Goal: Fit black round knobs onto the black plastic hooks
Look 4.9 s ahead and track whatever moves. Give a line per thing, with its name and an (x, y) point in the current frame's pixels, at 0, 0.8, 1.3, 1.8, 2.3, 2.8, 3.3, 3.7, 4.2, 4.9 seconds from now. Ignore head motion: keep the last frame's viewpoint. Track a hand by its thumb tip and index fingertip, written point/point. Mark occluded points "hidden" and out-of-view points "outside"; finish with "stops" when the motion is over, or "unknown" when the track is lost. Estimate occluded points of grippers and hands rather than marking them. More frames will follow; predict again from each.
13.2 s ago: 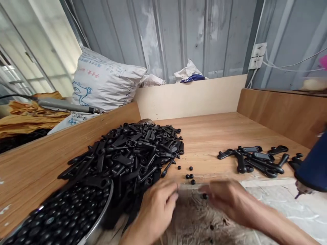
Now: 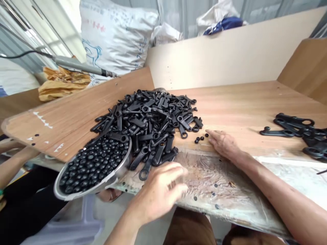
black plastic hook: (170, 155) (170, 155) (170, 155) (175, 153) (183, 148) (189, 143) (200, 147) (202, 140) (202, 142) (207, 141)
black round knob: hidden hidden hidden (223, 132) (229, 127) (230, 129) (215, 133) (211, 136) stops
left hand: (184, 187)/(190, 180) (193, 157)/(194, 150) unknown
right hand: (210, 139)/(206, 134) (223, 127)/(221, 131) (218, 134)/(217, 135) (220, 135)/(218, 133) (235, 124)/(222, 127) (235, 129)/(224, 128) (217, 133)/(212, 132) (214, 133)/(207, 134) (213, 135)/(207, 139) (214, 129)/(213, 141)

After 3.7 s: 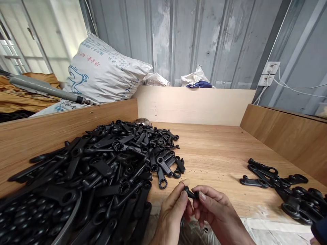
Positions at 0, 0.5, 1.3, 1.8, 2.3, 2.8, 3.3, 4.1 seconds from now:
black plastic hook: (185, 197) (186, 199) (191, 196) (231, 197) (280, 199) stops
black round knob: (196, 195) (197, 198) (198, 196) (236, 195) (265, 194) stops
black plastic hook: hidden hidden hidden hidden (161, 231) (183, 185) (176, 192) (189, 191)
black round knob: hidden hidden hidden hidden hidden hidden (191, 191) (203, 194)
left hand: (186, 190)/(190, 183) (191, 199)/(188, 181) (199, 204)/(193, 180) unknown
right hand: (200, 194)/(192, 192) (199, 195)/(192, 199) (199, 186)/(199, 201) (236, 173)/(237, 174) (187, 194)/(182, 192) (184, 190)/(180, 189) (191, 193)/(182, 185) (206, 193)/(196, 191)

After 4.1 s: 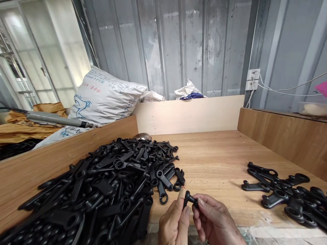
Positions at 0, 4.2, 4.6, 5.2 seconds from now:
left hand: (185, 207)/(184, 187) outside unknown

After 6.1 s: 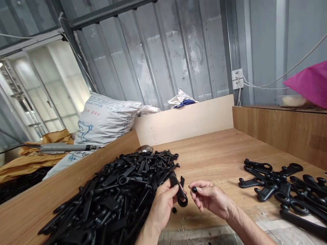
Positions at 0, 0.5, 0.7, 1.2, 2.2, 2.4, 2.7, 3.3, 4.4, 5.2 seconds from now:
black plastic hook: (178, 190) (181, 220) (181, 220) (179, 219) (182, 218) (182, 218) (189, 213) hidden hidden hidden
black round knob: (194, 189) (193, 198) (192, 203) (188, 203) (189, 207) (191, 211) (194, 202) hidden hidden hidden
black plastic hook: hidden (162, 202) (162, 202) (162, 202) (162, 202) (162, 202) (162, 202) hidden hidden (173, 204)
black round knob: (174, 210) (174, 210) (174, 210) (174, 210) (174, 210) (174, 210) hidden hidden hidden (186, 198)
left hand: (179, 185)/(181, 183) (182, 203)/(187, 207) (180, 200)/(186, 206) (175, 200)/(187, 212) (179, 208)/(184, 231) (182, 211)/(183, 236) (191, 206)/(192, 212) (171, 206)/(172, 205) (166, 217)/(173, 210) (180, 208)/(186, 214)
right hand: (197, 191)/(189, 189) (191, 205)/(192, 200) (190, 209)/(190, 208) (187, 205)/(184, 200) (187, 201)/(186, 209) (188, 202)/(191, 215) (191, 194)/(196, 204) (243, 167)/(243, 164) (180, 218)/(179, 219) (184, 201)/(182, 202)

